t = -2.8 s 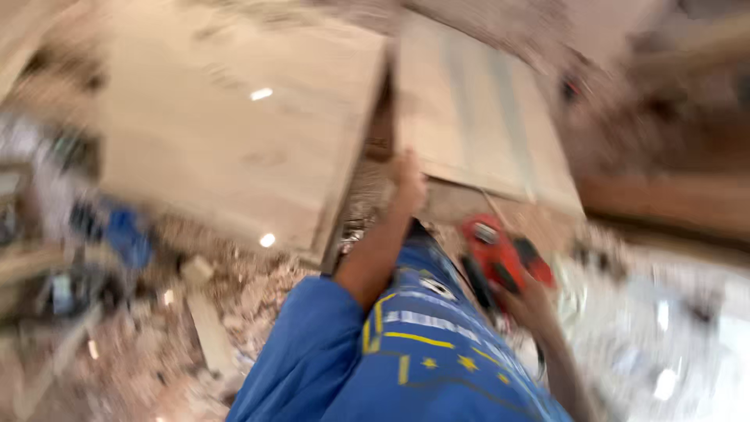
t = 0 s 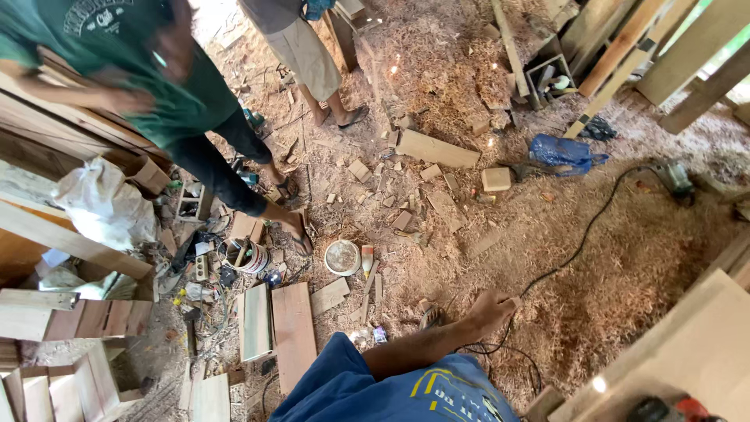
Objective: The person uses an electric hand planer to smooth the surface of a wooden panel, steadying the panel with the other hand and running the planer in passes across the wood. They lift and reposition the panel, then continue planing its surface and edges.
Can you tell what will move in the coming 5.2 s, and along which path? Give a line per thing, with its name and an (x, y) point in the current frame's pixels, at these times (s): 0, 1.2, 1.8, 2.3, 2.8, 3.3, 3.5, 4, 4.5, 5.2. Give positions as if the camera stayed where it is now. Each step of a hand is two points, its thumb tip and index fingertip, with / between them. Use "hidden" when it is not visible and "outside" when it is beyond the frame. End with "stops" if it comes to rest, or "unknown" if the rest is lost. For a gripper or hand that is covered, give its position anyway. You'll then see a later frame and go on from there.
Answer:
red electric hand planer: (680, 413) outside outside outside (706, 385) outside outside (692, 364) outside (698, 355)
left hand: (519, 302)/(508, 318) (572, 345)/(564, 352) (584, 333)/(578, 332) (572, 350)/(565, 350) (606, 326)/(605, 321) (590, 356)/(585, 352) (572, 351)/(567, 351) (624, 315)/(620, 314) (595, 317)/(590, 321) (617, 287)/(613, 289)
right hand: (664, 400)/(657, 404) outside outside outside (729, 349)/(729, 339) outside outside (721, 342)/(705, 356) (621, 413)/(606, 416) (728, 326)/(709, 346)

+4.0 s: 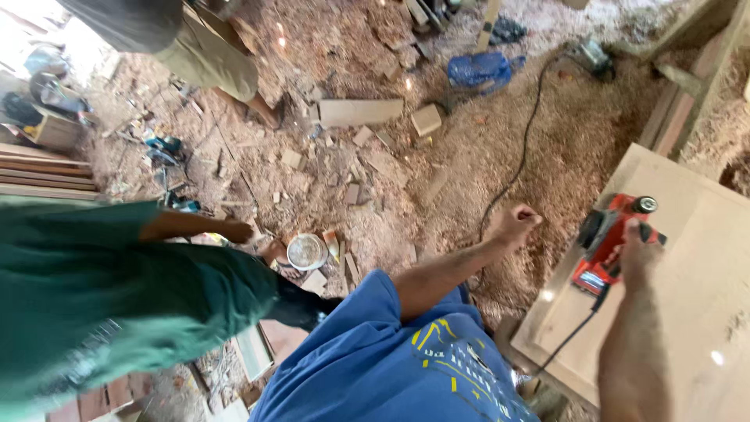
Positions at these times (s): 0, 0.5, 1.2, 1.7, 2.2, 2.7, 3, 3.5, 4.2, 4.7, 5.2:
red electric hand planer: (613, 238) (550, 335) (617, 227) (549, 346) (600, 280) (566, 380) (526, 418) (530, 388) (553, 326) (550, 320) (556, 301)
left hand: (542, 216)/(541, 216) (520, 227)/(517, 232) (528, 192)/(527, 194) (480, 222)/(483, 226) (477, 229)/(477, 235) (514, 230)/(512, 233) (484, 247)/(483, 248) (449, 282)/(447, 283) (401, 282)/(397, 282) (396, 277)/(398, 279) (389, 285)/(388, 282)
right hand: (632, 209)/(622, 226) (563, 306)/(554, 312) (635, 191)/(624, 215) (554, 318)/(552, 321) (604, 266)/(602, 269) (554, 390)/(556, 397) outside (522, 392)/(530, 391) (561, 317)/(557, 325) (568, 306)/(577, 318) (562, 292)/(564, 285)

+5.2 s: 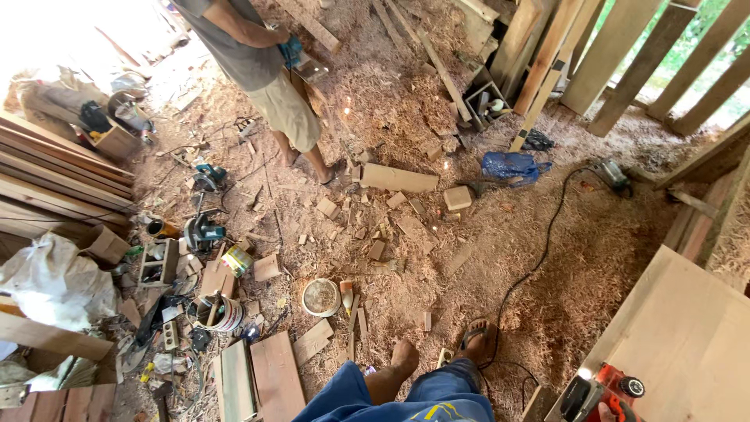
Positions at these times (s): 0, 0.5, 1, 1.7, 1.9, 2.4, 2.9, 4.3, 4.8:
red electric hand planer: (604, 396) (598, 403) outside outside outside outside outside outside (642, 400)
left hand: (420, 349)/(419, 346) (479, 323)/(479, 322) (429, 331)/(433, 334) (432, 341)/(428, 347) (436, 352)/(431, 360) (418, 354)/(413, 364) (418, 348)/(414, 360) (503, 406)/(500, 415) outside
right hand: (611, 386)/(611, 381) (618, 391)/(612, 390) (606, 402)/(600, 401) outside outside outside outside outside (636, 385)/(625, 398)

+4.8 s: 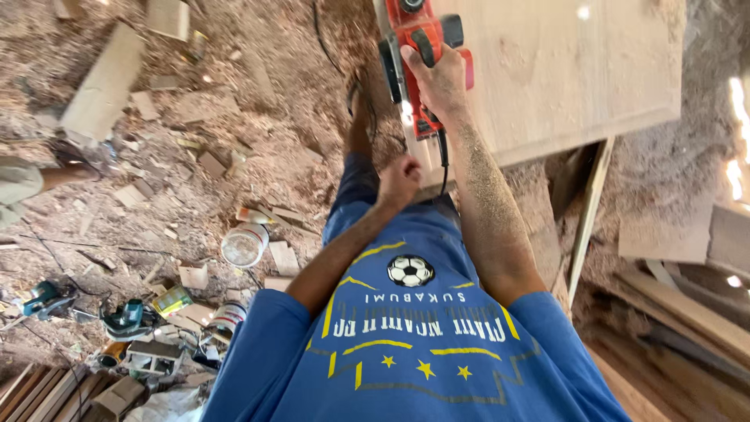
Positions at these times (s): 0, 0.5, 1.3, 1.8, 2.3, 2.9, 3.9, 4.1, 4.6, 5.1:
red electric hand planer: (422, 53) outside outside outside outside (489, 208) (469, 104) (465, 81) (454, 9) outside
left hand: (418, 167)/(418, 163) (414, 134)/(406, 126) (440, 126)/(431, 80) (442, 133)/(433, 86) (408, 123)/(406, 103) (402, 87)/(384, 52) (415, 78)/(391, 39) (400, 73)/(390, 58) (397, 76)/(385, 34) (389, 5)/outside
right hand: (404, 50)/(415, 64) outside outside outside outside (480, 229)/(487, 228) (456, 113)/(463, 111) (453, 89)/(459, 86) (440, 8)/(448, 18) outside

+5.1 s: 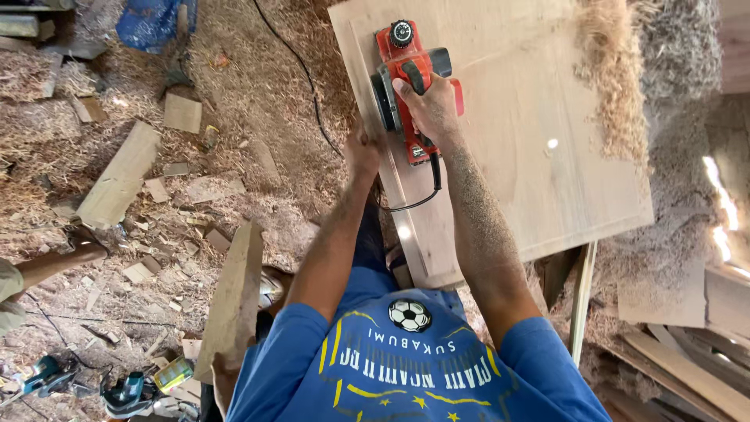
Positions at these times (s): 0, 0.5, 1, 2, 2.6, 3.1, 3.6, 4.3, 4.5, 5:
red electric hand planer: (411, 87) (394, 20) (426, 93) (475, 231) (453, 158) (437, 95) (419, 30) (400, 33) (448, 137) (494, 247)
left hand: (376, 134)/(359, 113) (381, 137)/(359, 115) (370, 130)/(364, 112) (387, 153)/(381, 151) (389, 161)/(386, 156) (384, 169)/(385, 155) (391, 161)/(380, 155) (383, 149)/(386, 144) (377, 152)/(376, 138) (404, 179)/(391, 175)
right hand: (397, 82)/(406, 90) (371, 8)/(387, 23) (419, 87)/(422, 80) (468, 247)/(473, 250) (443, 160)/(452, 165) (427, 90)/(433, 100) (403, 19)/(418, 35) outside/(406, 3) (459, 123)/(462, 134) (499, 238)/(501, 243)

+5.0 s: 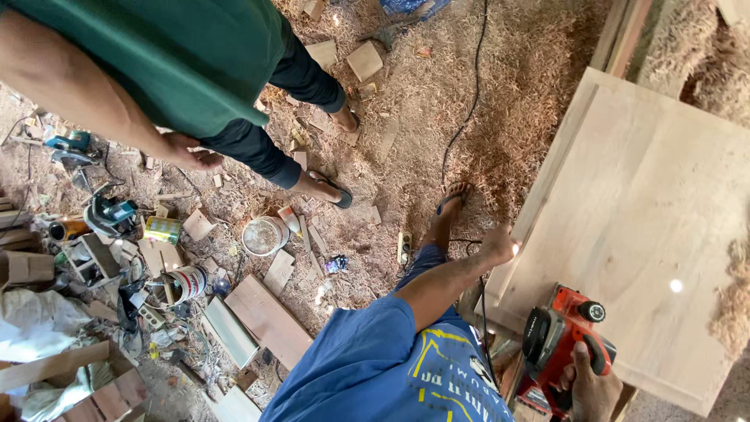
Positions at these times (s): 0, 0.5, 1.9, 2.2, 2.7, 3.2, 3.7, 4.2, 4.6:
red electric hand planer: (565, 349) (549, 373) (568, 325) (579, 311) (595, 283) (609, 260) (616, 243) (626, 226) (632, 209)
left hand: (528, 238)/(515, 228) (528, 233)/(517, 207) (523, 244)/(513, 222) (523, 247)/(516, 225) (517, 251)/(519, 234) (509, 257)/(510, 227) (520, 247)/(537, 212) (548, 224)/(563, 188) (551, 210)/(568, 178)
right hand: (579, 345)/(573, 352) (551, 375)/(545, 388) (571, 325)/(565, 333) (581, 309)/(576, 325) (602, 279)/(596, 293) (616, 252)/(611, 270) (624, 230)/(617, 249) (633, 214)/(626, 232) (643, 196)/(635, 210)

